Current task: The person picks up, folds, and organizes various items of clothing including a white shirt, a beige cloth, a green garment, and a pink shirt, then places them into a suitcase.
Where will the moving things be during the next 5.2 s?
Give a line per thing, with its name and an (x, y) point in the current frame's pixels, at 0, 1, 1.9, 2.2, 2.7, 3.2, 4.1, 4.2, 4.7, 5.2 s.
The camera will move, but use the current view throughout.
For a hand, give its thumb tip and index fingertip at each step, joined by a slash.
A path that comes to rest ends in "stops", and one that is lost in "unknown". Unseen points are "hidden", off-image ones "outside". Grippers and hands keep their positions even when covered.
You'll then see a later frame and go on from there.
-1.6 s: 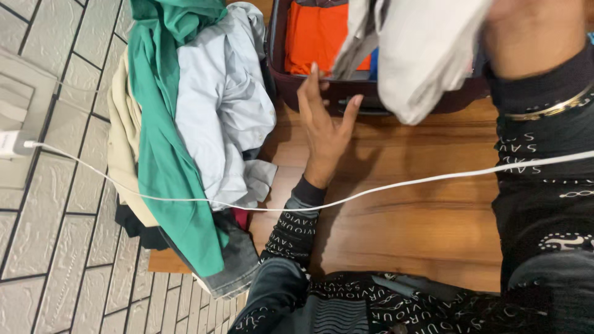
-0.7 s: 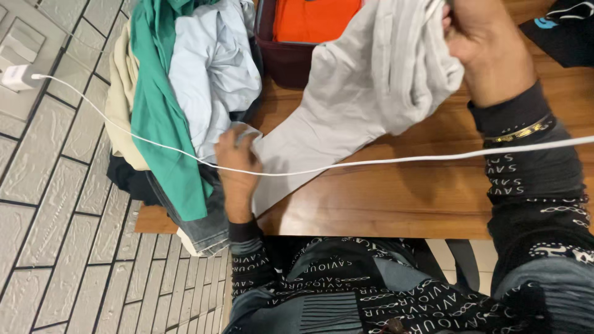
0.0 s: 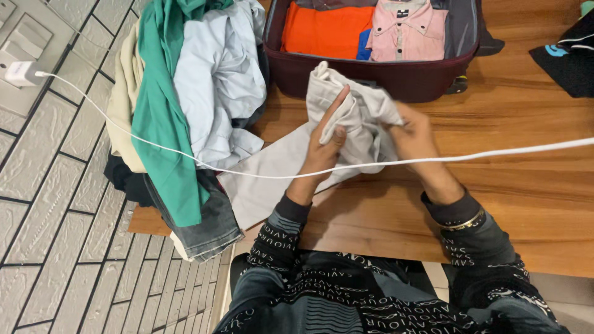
light grey drawstring pants: (339, 135) (363, 159) (367, 151) (353, 156) (347, 158) (346, 160) (348, 161) (348, 161) (349, 159) (354, 159)
left hand: (338, 126)/(342, 91) (364, 132)/(360, 149) (322, 127)/(336, 139) (337, 127)/(339, 145) (336, 129)/(343, 139) (361, 124)/(351, 121) (341, 148)/(351, 131) (339, 157)/(349, 142) (336, 142)/(322, 144) (339, 146)/(343, 143)
right hand: (384, 117)/(380, 103) (419, 114)/(407, 109) (440, 102)/(452, 100) (362, 153)/(368, 136) (357, 149)/(349, 134) (370, 134)/(363, 128) (366, 153)/(370, 132) (361, 147)/(365, 124) (399, 111)/(400, 111) (404, 123)/(387, 96)

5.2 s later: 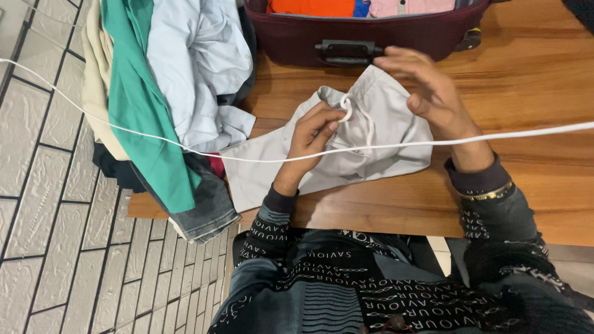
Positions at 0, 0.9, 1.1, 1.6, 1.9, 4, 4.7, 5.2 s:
light grey drawstring pants: (353, 139) (360, 144) (359, 135) (351, 133) (341, 73) (104, 63) stops
pink button-up shirt: (411, 7) hidden hidden hidden hidden hidden (353, 109) (366, 150)
left hand: (336, 125)/(341, 121) (316, 145)/(311, 137) (290, 101)/(297, 104) (341, 116)/(343, 99) (329, 125)/(283, 87) (302, 19)/(306, 5) (323, 131)/(325, 87) (306, 118)/(302, 112)
right hand: (408, 100)/(388, 65) (387, 87)/(397, 78) (412, 74)/(424, 52) (364, 152)/(351, 111) (333, 90)/(330, 42) unknown

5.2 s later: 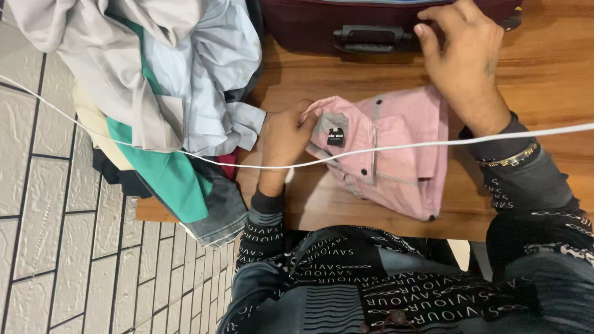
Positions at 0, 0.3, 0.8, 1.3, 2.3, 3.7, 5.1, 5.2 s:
pink button-up shirt: (385, 148) (388, 154) (395, 134) (399, 128) (390, 129) (354, 95) (355, 90) (352, 95)
left hand: (321, 113)/(317, 106) (317, 100)/(310, 89) (357, 131)/(354, 121) (360, 121)/(358, 113) (340, 118)/(346, 100) (367, 97)/(365, 86) (351, 84)/(351, 78) (349, 84)/(356, 75)
right hand: (417, 32)/(423, 28) (359, 128)/(370, 111) (380, 105)/(376, 94) (365, 115)/(366, 112) (393, 80)/(389, 85) (371, 95)/(370, 88) (354, 99)/(363, 82) (354, 96)/(363, 82)

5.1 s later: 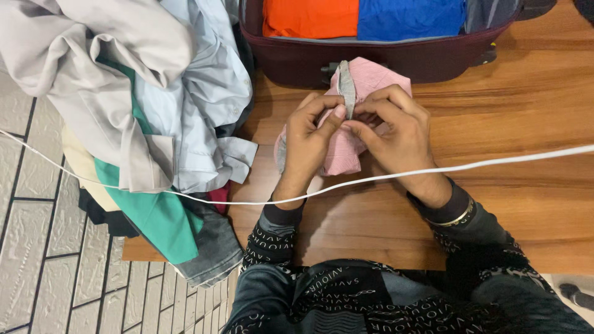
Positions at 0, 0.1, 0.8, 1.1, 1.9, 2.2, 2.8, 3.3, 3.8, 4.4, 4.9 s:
pink button-up shirt: (348, 116) (345, 121) (350, 130) (346, 127) (339, 126) (340, 129) (338, 122) (341, 113) (338, 122) (348, 127) (360, 147)
left hand: (344, 110)/(343, 104) (342, 110)/(347, 101) (297, 113)/(300, 94) (357, 149)/(365, 124) (354, 124)/(348, 116) (351, 124)/(349, 118) (347, 132)/(354, 118) (361, 136)/(362, 126) (348, 115)/(348, 112) (334, 142)/(339, 139) (297, 105)/(278, 110)
right hand: (347, 124)/(355, 108) (347, 121)/(355, 109) (429, 68)/(427, 71) (425, 66)/(422, 68) (357, 113)/(367, 116) (359, 117)/(360, 115) (363, 105)/(369, 100) (394, 76)/(396, 68) (354, 113)/(359, 102) (417, 74)/(417, 72) (450, 72)/(456, 79)

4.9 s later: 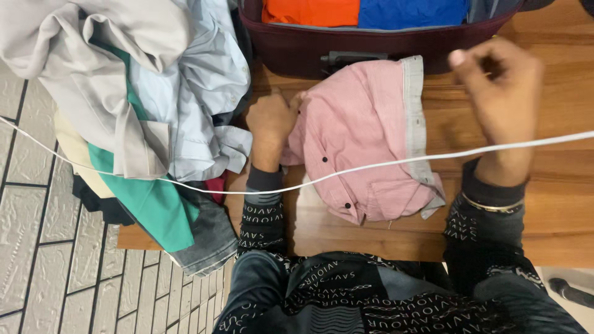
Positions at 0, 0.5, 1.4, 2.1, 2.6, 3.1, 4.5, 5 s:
pink button-up shirt: (362, 139) (345, 145) (344, 163) (341, 166) (334, 130) (223, 13) (196, 65) (196, 65)
blue T-shirt: (412, 13) (412, 13) (412, 13) (412, 13) (412, 13) (412, 13) (408, 19) outside
left hand: (299, 95)/(279, 100) (261, 92)/(275, 73) (269, 165)/(259, 168) (270, 132)/(251, 125) (320, 146)/(284, 88) (233, 106)/(201, 80) (354, 17)/(354, 12) outside
right hand: (457, 62)/(463, 70) (378, 116)/(367, 109) (425, 185)/(426, 178) (347, 117)/(354, 107) (314, 87)/(318, 73) outside (417, 42)/(424, 30) outside

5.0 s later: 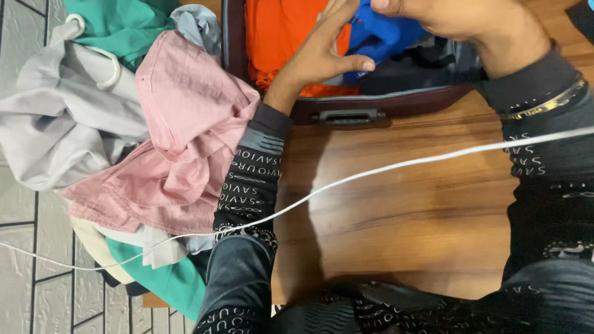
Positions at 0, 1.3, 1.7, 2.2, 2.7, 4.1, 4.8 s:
blue T-shirt: (382, 35) (349, 205) (359, 222) (370, 292) outside (320, 301) (71, 187)
left hand: (373, 64)/outside (310, 251)/(289, 242) (335, 260)/(314, 247) (249, 260)/(218, 266) (239, 247)/(204, 231) (309, 254)/(235, 217) (142, 207)/(58, 219)
right hand: (380, 1)/(385, 11) (384, 263)/(393, 245) (374, 259)/(359, 250) (498, 286)/(523, 274) outside/(550, 295) (336, 232)/(320, 201) (175, 84)/(170, 66)

